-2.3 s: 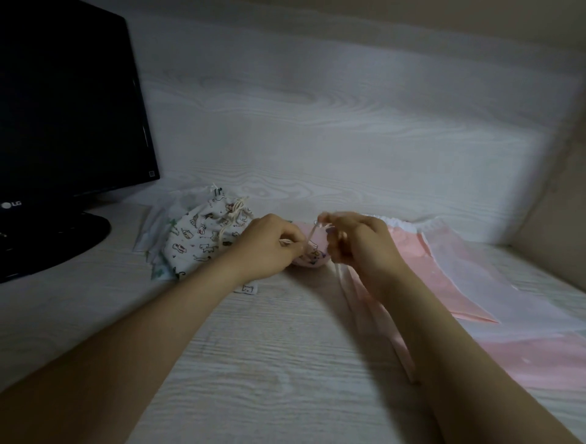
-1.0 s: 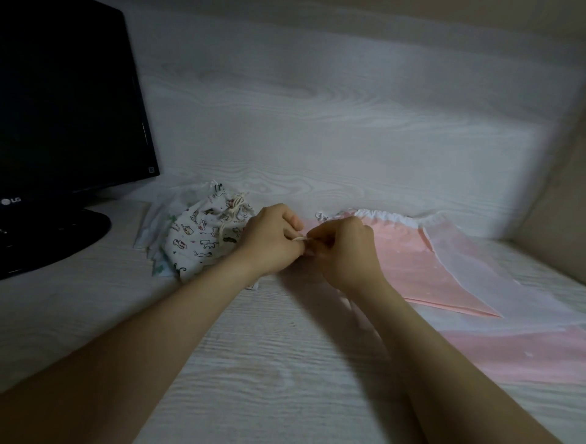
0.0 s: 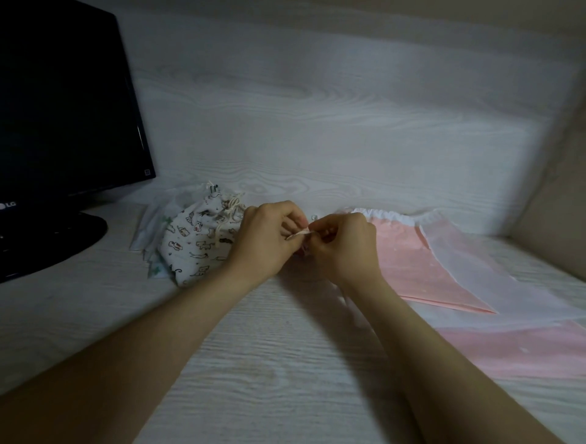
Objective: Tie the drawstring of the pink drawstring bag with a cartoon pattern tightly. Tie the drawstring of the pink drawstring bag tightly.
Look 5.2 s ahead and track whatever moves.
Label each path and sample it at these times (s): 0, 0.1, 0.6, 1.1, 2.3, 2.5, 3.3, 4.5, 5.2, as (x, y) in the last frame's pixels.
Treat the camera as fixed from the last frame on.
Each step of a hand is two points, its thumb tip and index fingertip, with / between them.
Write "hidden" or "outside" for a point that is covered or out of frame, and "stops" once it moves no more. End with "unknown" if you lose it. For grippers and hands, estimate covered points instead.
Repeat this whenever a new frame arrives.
pink cartoon-patterned drawstring bag: (306, 245) (307, 246) (309, 239) (305, 236) (284, 239) (288, 238) (301, 221) (175, 250) (182, 239)
plain pink drawstring bag with white trim: (407, 262) (407, 262) (407, 262) (407, 262) (407, 262) (407, 262) (407, 262) (407, 262) (390, 246)
left hand: (304, 235)/(304, 227) (306, 239)/(307, 231) (291, 242)/(296, 239) (300, 239)/(304, 232) (277, 224)/(253, 228) (283, 228)/(256, 231) (297, 194)/(306, 198) (244, 241)/(226, 224) (295, 251)/(305, 249)
right hand: (316, 238)/(306, 238) (317, 242)/(307, 241) (302, 254)/(302, 257) (310, 247)/(307, 245) (323, 234)/(315, 234) (331, 230)/(322, 228) (346, 195)/(362, 164) (297, 253)/(283, 240) (359, 245)/(351, 223)

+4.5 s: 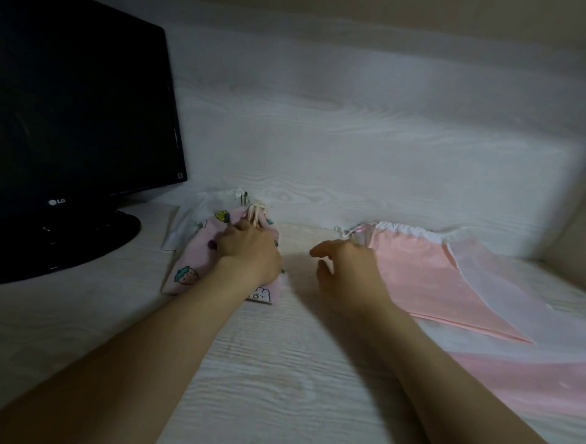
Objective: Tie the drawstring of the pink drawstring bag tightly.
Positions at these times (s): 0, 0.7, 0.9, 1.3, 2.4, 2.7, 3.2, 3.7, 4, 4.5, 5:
pink cartoon-patterned drawstring bag: (216, 256) (233, 250) stops
plain pink drawstring bag with white trim: (426, 279) (433, 269) (384, 233) (345, 226) (339, 228) (340, 237) (341, 239) stops
left hand: (271, 249)/(254, 231) (321, 263)/(332, 261) (305, 242)/(310, 231) (287, 219)/(292, 177) (343, 257)/(338, 247) (330, 234)/(314, 233) (294, 220)/(290, 212) (272, 207)/(278, 211) (267, 205)/(276, 207) (246, 201)/(257, 189) (244, 199)/(257, 190)
right hand: (324, 265)/(310, 250) (387, 261)/(379, 237) (389, 250)/(377, 217) (385, 244)/(359, 230) (363, 232)/(360, 247) (336, 240)/(355, 245) (378, 230)/(374, 249) (382, 223)/(375, 238) (396, 223)/(383, 238) (411, 216)/(395, 238) (410, 218)/(397, 232)

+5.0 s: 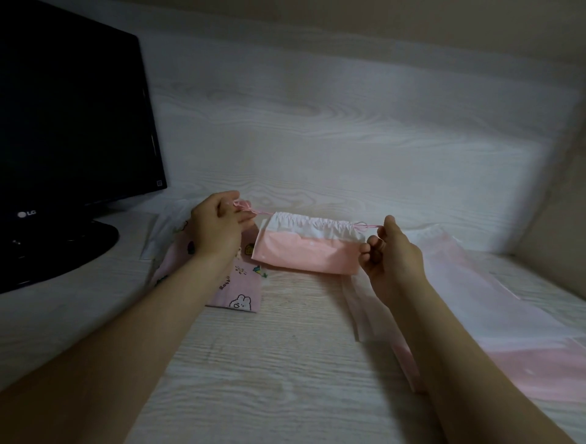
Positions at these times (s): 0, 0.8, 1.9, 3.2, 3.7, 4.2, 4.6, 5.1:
plain pink drawstring bag with white trim: (309, 245) (308, 255) (304, 254) (311, 265) (306, 262) (318, 272) (314, 274) (310, 279)
left hand: (222, 205)/(235, 196) (235, 203)/(248, 201) (252, 224)/(247, 229) (278, 267)/(266, 279) (275, 225)/(291, 227) (322, 278)/(330, 245) (311, 279)/(325, 249) (325, 256)/(331, 266)
right hand: (384, 218)/(373, 232) (402, 219)/(392, 227) (393, 231)/(380, 261) (343, 265)/(365, 274) (354, 270)/(361, 281) (353, 251)/(338, 260) (358, 234)/(339, 226) (338, 241)/(323, 215)

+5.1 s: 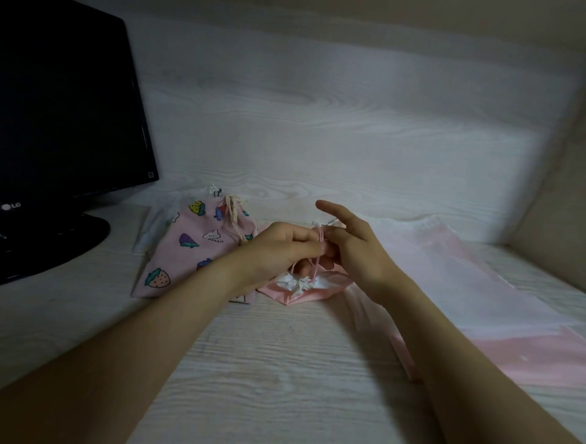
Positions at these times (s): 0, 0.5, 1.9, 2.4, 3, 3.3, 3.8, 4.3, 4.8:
plain pink drawstring bag with white trim: (306, 270) (298, 270) (295, 267) (298, 261) (304, 255) (307, 256) (304, 252) (296, 254) (305, 252)
left hand: (321, 247)/(328, 256) (312, 245)/(312, 250) (296, 250)/(294, 233) (287, 244)/(293, 222) (289, 230)/(306, 225) (306, 247)/(313, 243) (257, 185)/(249, 199) (229, 176)/(231, 191) (285, 240)/(270, 247)
right hand: (335, 232)/(319, 205) (340, 236)/(330, 247) (311, 252)/(313, 263) (305, 252)/(314, 269) (315, 227)/(303, 241) (322, 224)/(309, 241) (336, 223)/(323, 239) (322, 233)/(315, 250) (332, 231)/(327, 245)

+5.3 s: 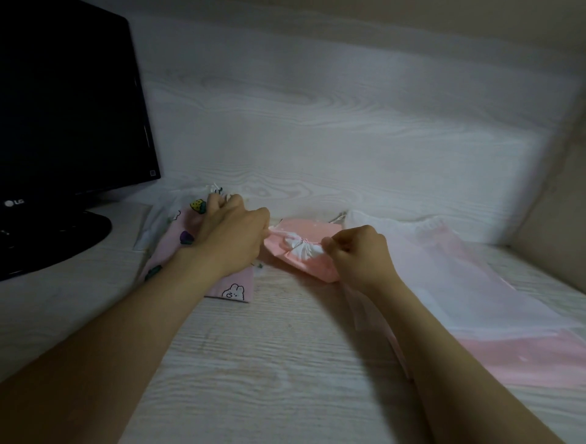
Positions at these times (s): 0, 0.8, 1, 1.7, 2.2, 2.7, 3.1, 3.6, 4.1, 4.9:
plain pink drawstring bag with white trim: (304, 248) (305, 250) (307, 250) (304, 256) (303, 256) (298, 259) (304, 264) (304, 260) (303, 257) (309, 258)
left hand: (267, 228)/(260, 231) (301, 246)/(291, 242) (292, 240)/(292, 241) (293, 228)/(279, 248) (291, 203)/(285, 219) (294, 215)/(290, 233) (299, 231)/(302, 243) (303, 227)/(297, 237) (301, 242)/(296, 250) (302, 247)/(306, 256)
right hand: (327, 239)/(337, 258) (319, 246)/(320, 259) (324, 247)/(324, 254) (316, 238)/(325, 256) (316, 247)/(317, 258) (318, 241)/(311, 242) (306, 234)/(303, 237) (317, 234)/(316, 242) (319, 249)/(322, 263) (361, 212)/(349, 209)

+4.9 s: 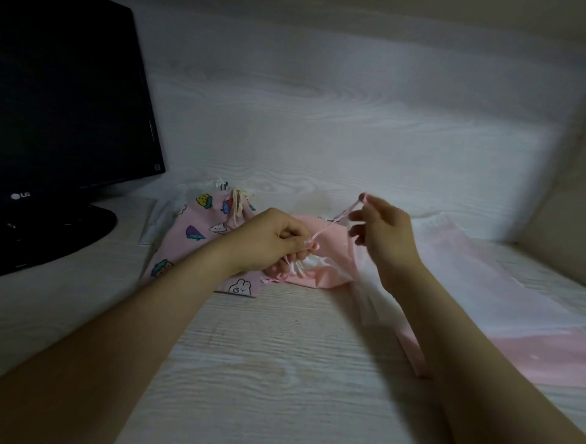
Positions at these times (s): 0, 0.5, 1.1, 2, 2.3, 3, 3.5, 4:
plain pink drawstring bag with white trim: (316, 253) (306, 254) (304, 256) (311, 258) (314, 259) (315, 258) (307, 253) (306, 254)
left hand: (309, 242)/(313, 251) (307, 232)/(308, 243) (309, 236)/(312, 246) (289, 238)/(305, 236) (312, 248)/(308, 238) (308, 236)/(303, 243) (259, 174)/(257, 192) (269, 201)/(260, 215)
right hand: (369, 207)/(356, 204) (313, 237)/(313, 226) (316, 243)/(305, 242) (317, 249)/(311, 250) (319, 245)/(320, 249) (317, 244)/(312, 246) (321, 241)/(317, 245) (330, 250)/(318, 248)

